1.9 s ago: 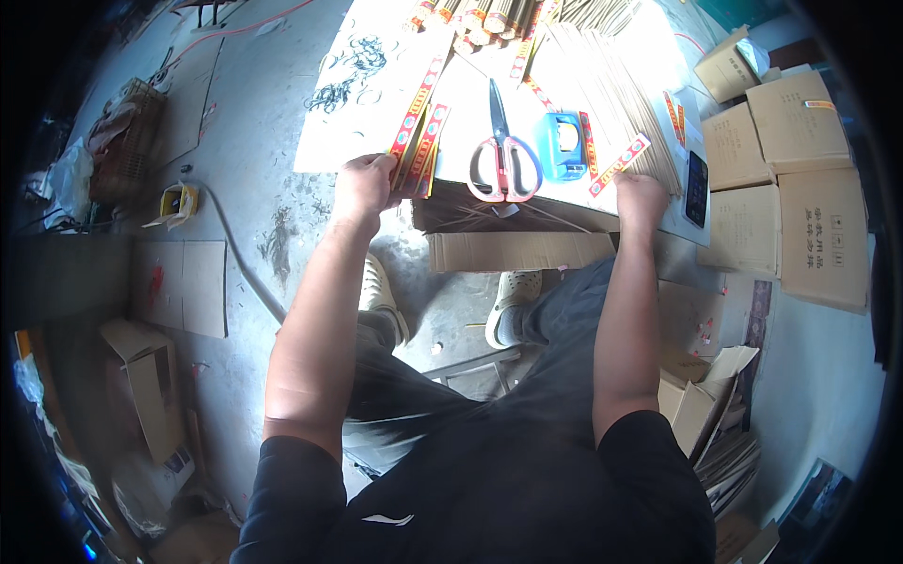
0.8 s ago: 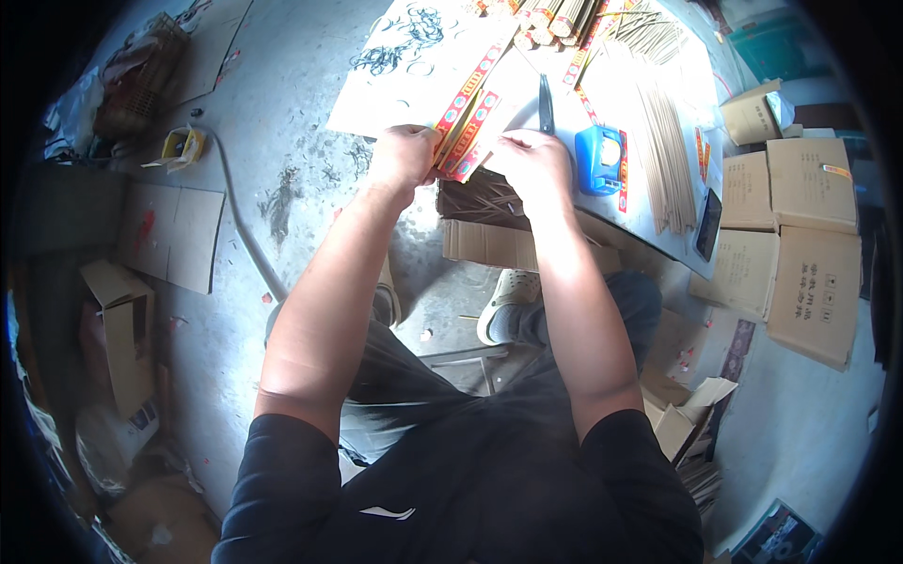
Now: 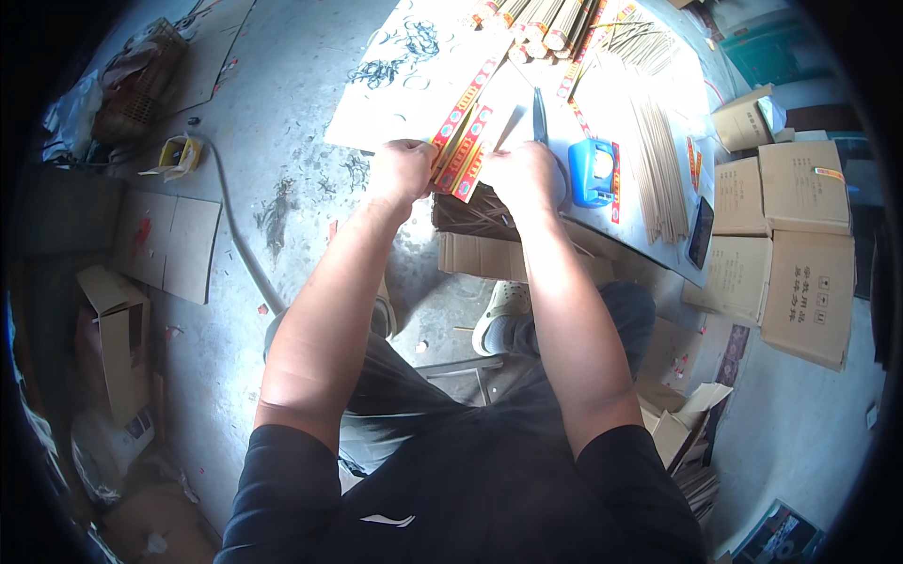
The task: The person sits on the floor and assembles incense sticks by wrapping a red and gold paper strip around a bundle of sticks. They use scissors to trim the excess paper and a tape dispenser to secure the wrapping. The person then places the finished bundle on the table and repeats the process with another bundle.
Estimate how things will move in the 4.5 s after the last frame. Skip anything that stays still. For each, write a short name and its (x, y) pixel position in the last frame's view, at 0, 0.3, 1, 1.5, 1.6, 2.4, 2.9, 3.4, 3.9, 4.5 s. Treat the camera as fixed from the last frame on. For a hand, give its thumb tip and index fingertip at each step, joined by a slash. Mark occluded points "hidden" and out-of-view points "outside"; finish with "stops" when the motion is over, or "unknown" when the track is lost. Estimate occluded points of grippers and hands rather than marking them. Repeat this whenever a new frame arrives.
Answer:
single red and gold paper strip: (502, 138) (481, 154) (480, 155) (480, 152) (480, 152) (660, 182) (621, 175) (622, 162) stops
right hand: (487, 153)/(496, 160) (489, 158)/(497, 166) (470, 202)/(478, 216) (460, 191)/(454, 204) (459, 192)/(455, 206) (668, 183)/(661, 193) (631, 201)/(628, 218) (498, 172)/(503, 172) (505, 145)/(502, 144) (520, 144)/(519, 146)

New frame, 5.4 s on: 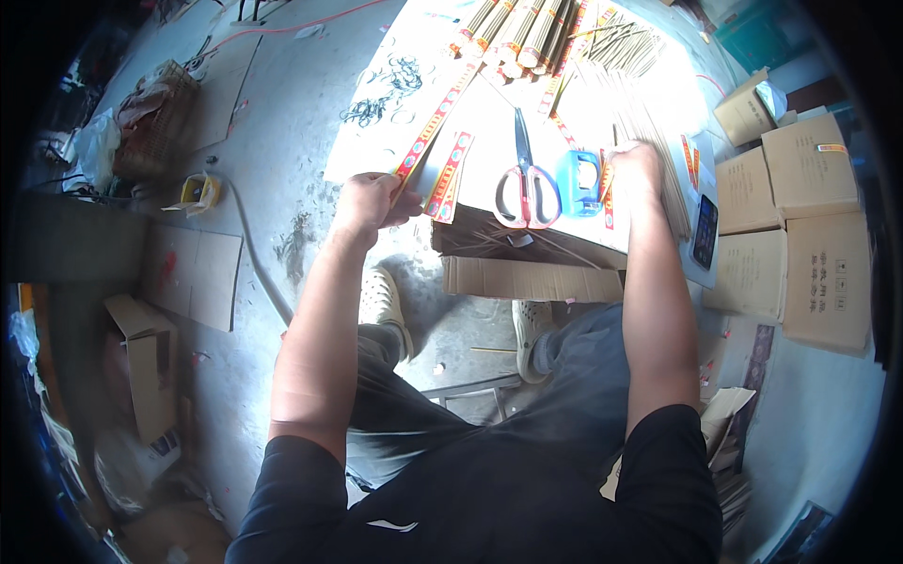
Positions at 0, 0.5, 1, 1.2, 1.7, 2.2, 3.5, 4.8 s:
bunch of long red and gold paper strips: (430, 130) (424, 137) (427, 132) (428, 132) (428, 131) (426, 130) (433, 122) (514, 226)
single red and gold paper strip: (608, 172) (531, 119) (428, 174) (431, 176) (430, 174) (428, 177) (608, 175) (625, 181)
left hand: (396, 178)/(408, 188) (394, 176)/(407, 184) (400, 177)/(409, 185) (399, 177)/(409, 185) (399, 175)/(411, 184) (397, 177)/(412, 186) (398, 173)/(408, 183) (524, 226)/(528, 242)
right hand: (615, 153)/(618, 154) (525, 104)/(517, 103) (437, 154)/(437, 154) (441, 153)/(444, 151) (438, 150)/(459, 142) (439, 145)/(461, 142) (601, 148)/(602, 154) (577, 117)/(559, 140)

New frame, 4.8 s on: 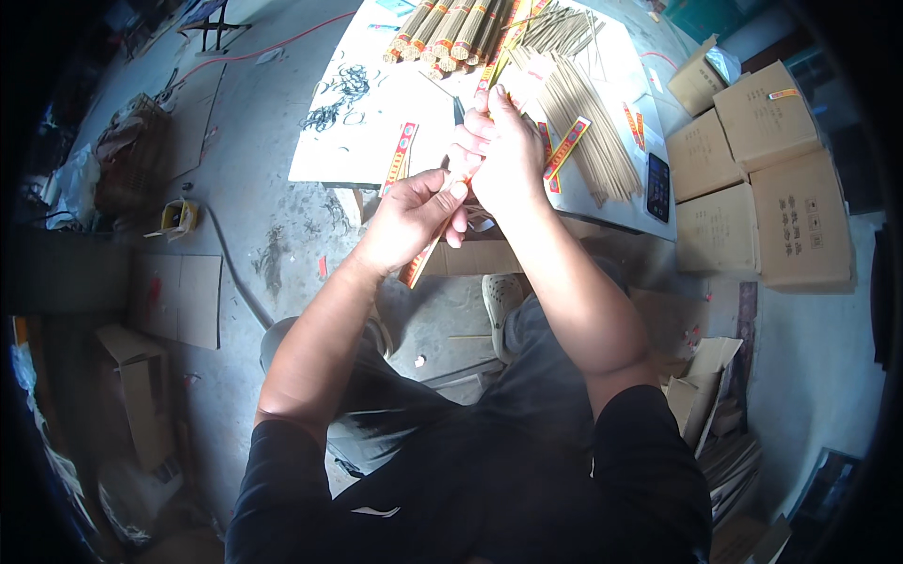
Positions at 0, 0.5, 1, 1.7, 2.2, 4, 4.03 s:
bunch of long red and gold paper strips: (454, 190) (426, 146) (403, 145) (408, 175) (410, 171) (434, 155) (435, 155)
pink-handled scissors: (460, 120) (460, 120) (466, 156) (505, 179) (497, 181) (479, 178) (479, 177)
left hand: (464, 190)/(472, 206) (421, 154)/(429, 170) (406, 141)/(415, 156) (424, 137)/(439, 148) (428, 136)/(439, 147) (444, 151)/(442, 168) (444, 151)/(442, 168)
right hand: (496, 87)/(482, 109) (454, 115)/(470, 125) (467, 172)/(481, 188) (514, 200)/(511, 200) (508, 202)/(505, 202) (472, 214)/(485, 215) (472, 214)/(485, 215)

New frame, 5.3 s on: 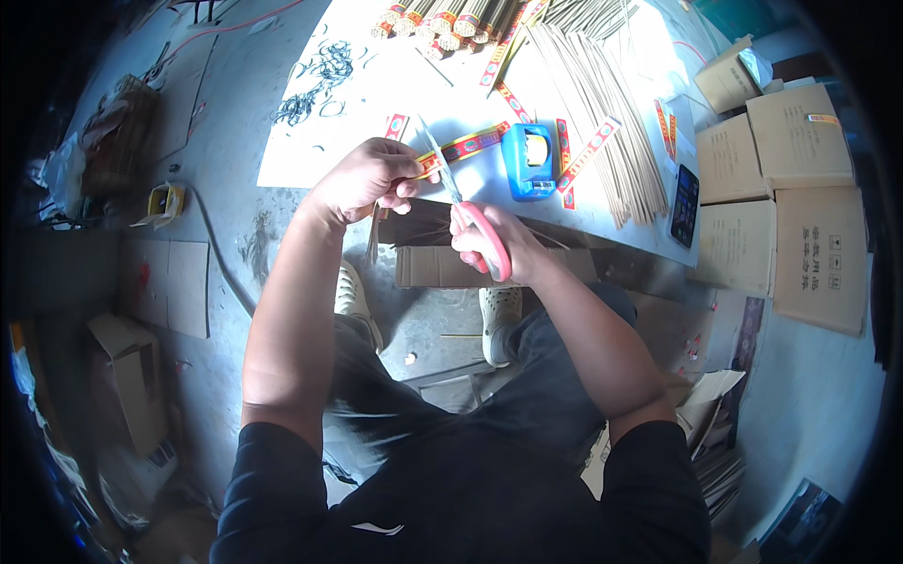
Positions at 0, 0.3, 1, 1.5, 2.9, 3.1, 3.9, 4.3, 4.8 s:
bunch of long red and gold paper strips: (420, 165) (419, 169) (418, 174) (377, 228) (308, 196) (304, 201) (320, 194) (319, 188) (319, 183)
pink-handled scissors: (461, 204) (458, 206) (456, 206) (457, 207) (445, 65) (437, 70) stops
bunch of red and gold paper offcuts: hidden hidden hidden (478, 149) (478, 149) (478, 149) (480, 169) (467, 170) (421, 124)
left hand: (418, 168)/(422, 182) (417, 170)/(426, 184) (422, 175)/(426, 187) (425, 173)/(432, 187) (283, 127)/(299, 124) (277, 128)/(296, 122) (302, 121)/(320, 118) stops
right hand: (454, 238)/(460, 239) (453, 242)/(459, 242) (451, 235)/(462, 243) (453, 243)/(461, 243) (455, 64)/(456, 62) (475, 99)/(446, 85) (494, 144)/(471, 137) (488, 157)/(451, 137) (451, 122)/(454, 108)

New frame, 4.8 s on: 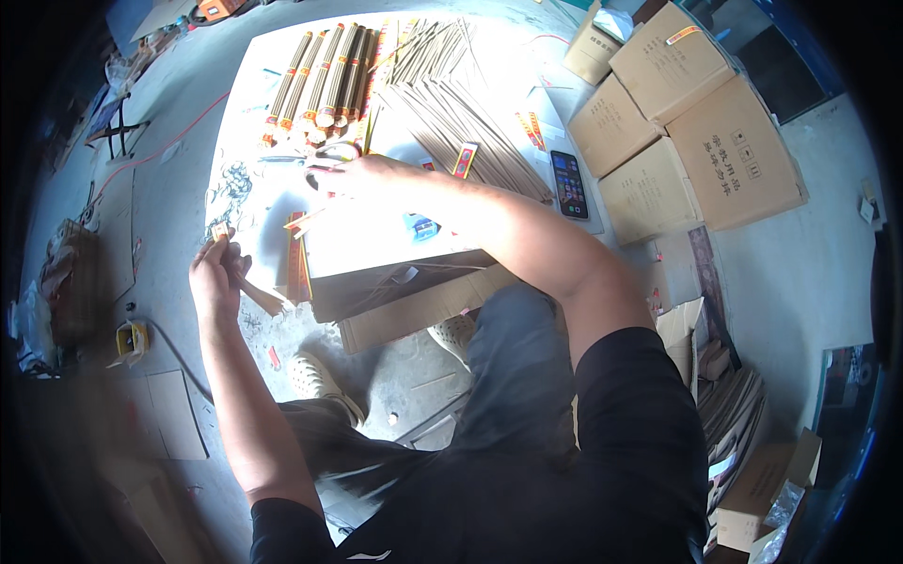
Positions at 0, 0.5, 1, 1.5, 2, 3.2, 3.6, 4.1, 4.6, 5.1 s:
bunch of long red and gold paper strips: (251, 289) (245, 292) (244, 292) (241, 299) (246, 301) (422, 221) (437, 183) (429, 191) (434, 199) (434, 199)
stack of short red and gold paper strips: (298, 264) (298, 264) (298, 264) (298, 264) (298, 264) (298, 264) (298, 264) (298, 264) (298, 264) (298, 237)
bunch of red and gold paper offcuts: (313, 214) (535, 91) (508, 127) (522, 122) (528, 128) stops
left hand: (219, 238)/(231, 232) (218, 241)/(229, 234) (220, 240)/(232, 235) (210, 247)/(222, 241) (202, 255)/(213, 245) (408, 205)/(426, 192) (349, 186)/(356, 181) (321, 175)/(328, 174) (261, 213)/(251, 212) (315, 281)/(290, 263)
right hand: (333, 205)/(332, 192) (530, 104)/(530, 102) (517, 139)/(532, 117) (531, 128)/(545, 115) (559, 178)/(560, 174) (422, 255)/(417, 263) (434, 205)/(432, 216) (444, 214)/(445, 225) (464, 218)/(467, 212) (469, 229)/(473, 225)

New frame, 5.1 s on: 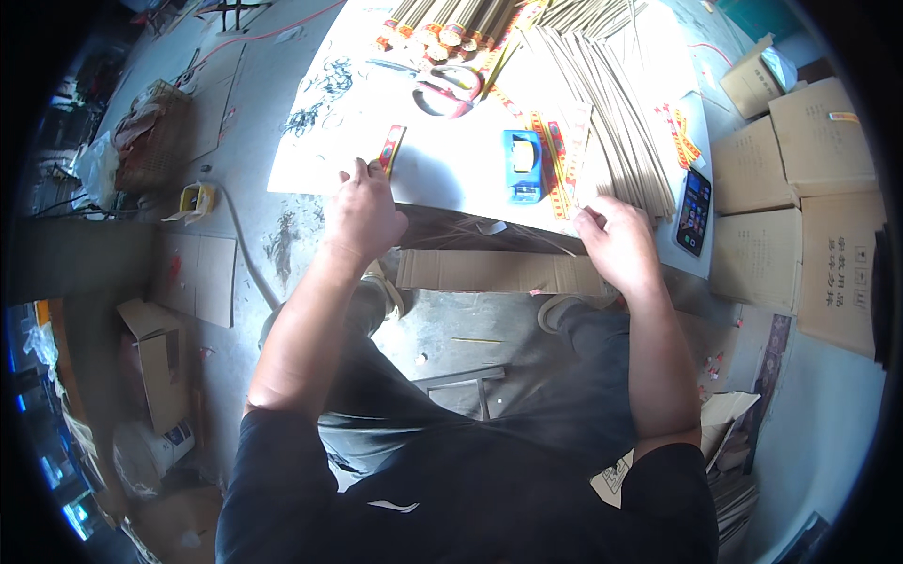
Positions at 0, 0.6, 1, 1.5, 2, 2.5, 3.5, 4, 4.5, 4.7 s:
stack of short red and gold paper strips: (387, 152) (485, 60) (551, 168) (542, 168) stops
blue tape dispenser: (522, 166) (522, 166) (522, 166) (503, 149) (487, 143) (500, 143) (480, 157) stops
small paper strip with white back: hidden hidden hidden hidden hidden hidden hidden (683, 121) (704, 107) (667, 121)
left hand: (392, 203)/(372, 175) (453, 101)/(448, 79) (582, 248)/(570, 207) (515, 194)/(518, 148) (509, 187)/(513, 145) (517, 180)/(521, 144) (437, 107)/(433, 86) (431, 104)/(427, 86) (436, 88)/(428, 70) (458, 42)/(440, 18)
right hand: (578, 213)/(584, 211) (613, 180)/(614, 179) (613, 185)/(613, 185) (556, 214)/(575, 191) (638, 160)/(646, 156) (675, 153)/(674, 152) (676, 142)/(679, 144) (678, 142)/(680, 136) (698, 124)/(697, 123) (671, 120)/(662, 113)

